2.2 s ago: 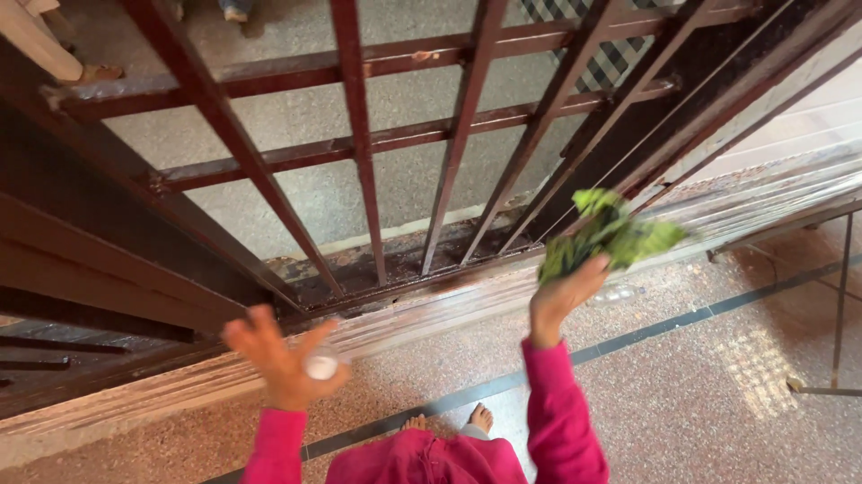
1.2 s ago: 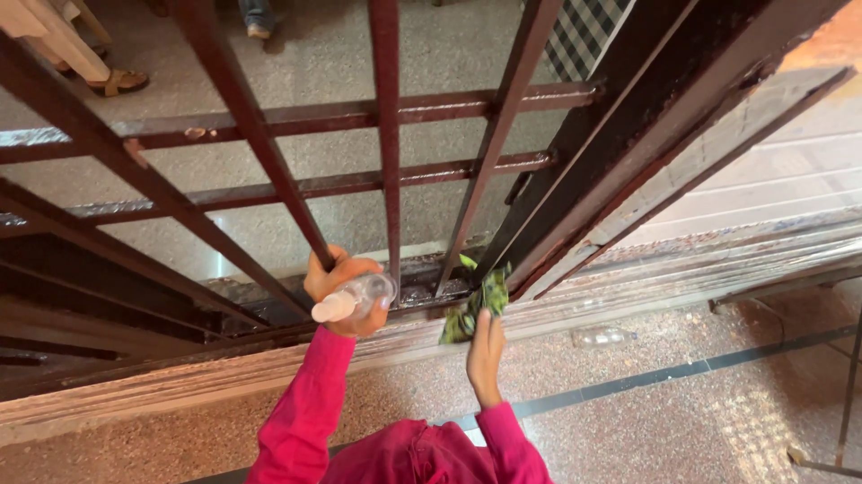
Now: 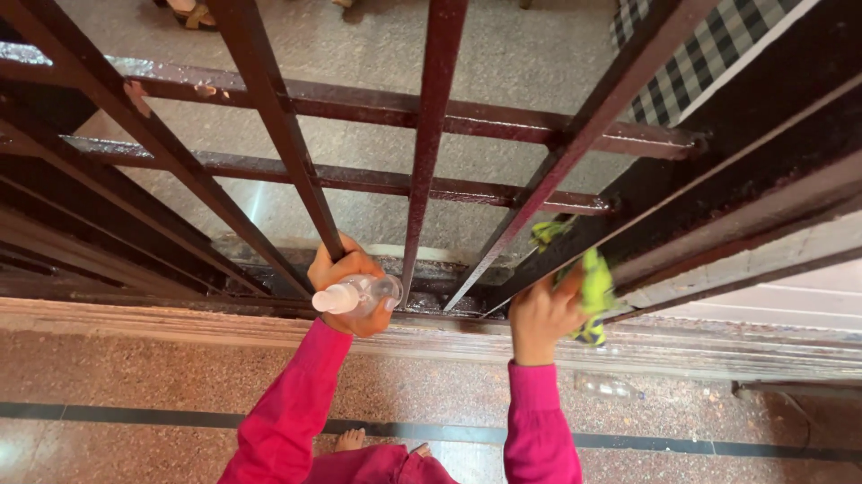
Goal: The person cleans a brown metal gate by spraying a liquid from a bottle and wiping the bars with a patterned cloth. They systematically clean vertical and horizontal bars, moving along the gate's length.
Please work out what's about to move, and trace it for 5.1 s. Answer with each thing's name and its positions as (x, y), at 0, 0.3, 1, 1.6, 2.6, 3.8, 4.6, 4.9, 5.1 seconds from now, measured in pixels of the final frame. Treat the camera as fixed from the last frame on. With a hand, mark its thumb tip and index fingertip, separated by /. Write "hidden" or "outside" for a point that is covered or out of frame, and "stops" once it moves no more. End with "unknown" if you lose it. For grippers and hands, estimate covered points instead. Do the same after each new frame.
clear plastic spray bottle: (361, 294) (366, 297) (358, 289) (370, 293) (374, 282) (381, 285) (383, 286) stops
yellow-green and black patterned cloth: (582, 280) (529, 319) (647, 143) (637, 153) (573, 223) (506, 293) (474, 355) (531, 265) (512, 220)
left hand: (394, 289)/(377, 277) (401, 288)/(382, 277) (394, 288)/(374, 272) (398, 277)/(374, 268) (401, 270)/(375, 265) (406, 272)/(379, 268) (411, 273)/(381, 270) stops
right hand: (541, 269)/(563, 247) (507, 326)/(516, 307) (679, 161)/(674, 101) (640, 163)/(692, 128) (562, 212)/(558, 212) (486, 278)/(497, 270) (488, 354)/(489, 332) (454, 279)/(470, 269) (484, 218)/(477, 193)

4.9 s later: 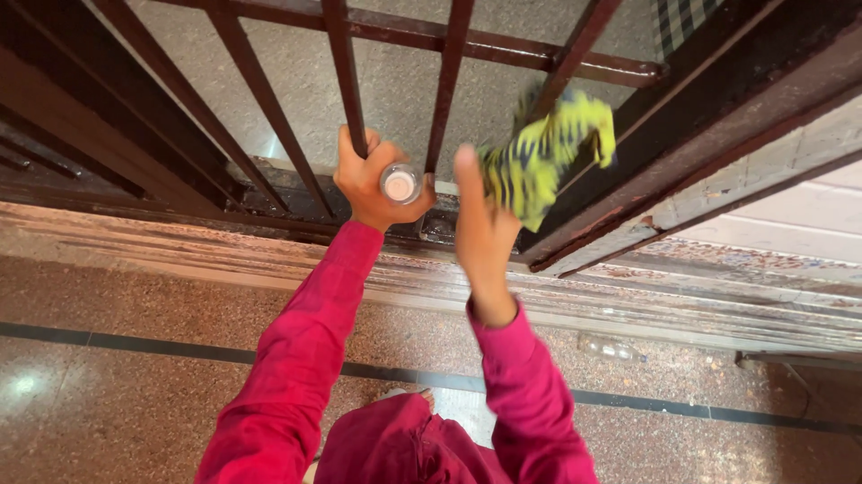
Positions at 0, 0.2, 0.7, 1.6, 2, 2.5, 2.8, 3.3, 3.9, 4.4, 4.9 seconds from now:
clear plastic spray bottle: (400, 183) (397, 186) (394, 188) (400, 184) (404, 183) (402, 186) (400, 193) (396, 190) (396, 200) (401, 196) (403, 197)
yellow-green and black patterned cloth: (543, 159) (529, 90) (509, 185) (468, 227) (472, 213) (466, 229) (506, 144) (511, 148) (510, 138) (504, 175) (491, 170)
right hand: (467, 170)/(482, 167) (501, 82)/(495, 67) (464, 203)/(482, 182) (438, 234)/(472, 211) (465, 183)/(460, 180) (445, 228)/(468, 213) (490, 133)/(510, 111) (486, 127)/(517, 110) (511, 130)/(509, 103) (488, 175)/(503, 154) (462, 165)/(471, 152)

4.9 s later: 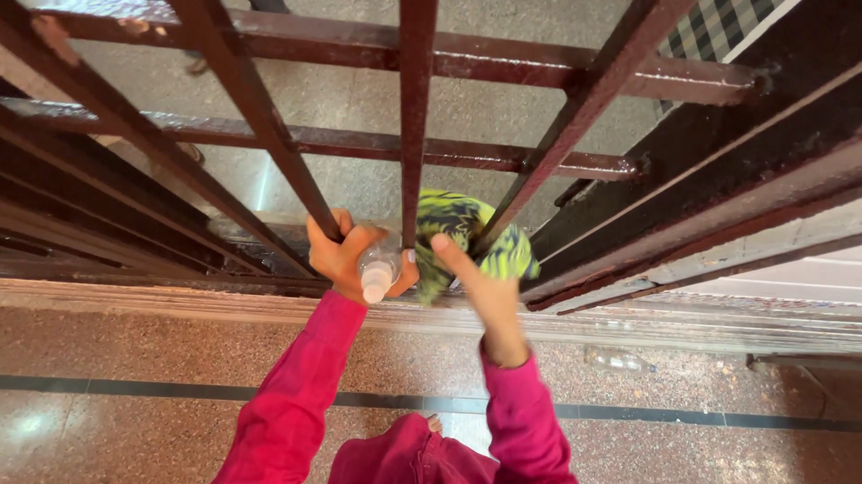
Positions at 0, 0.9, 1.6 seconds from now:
clear plastic spray bottle: (379, 272) (368, 276) (358, 298)
yellow-green and black patterned cloth: (469, 242) (455, 277) (471, 305)
left hand: (409, 248)/(379, 235) (396, 276)/(371, 253) (387, 309)/(372, 276)
right hand: (437, 240)/(447, 221) (421, 276)/(453, 262) (423, 311)/(435, 292)

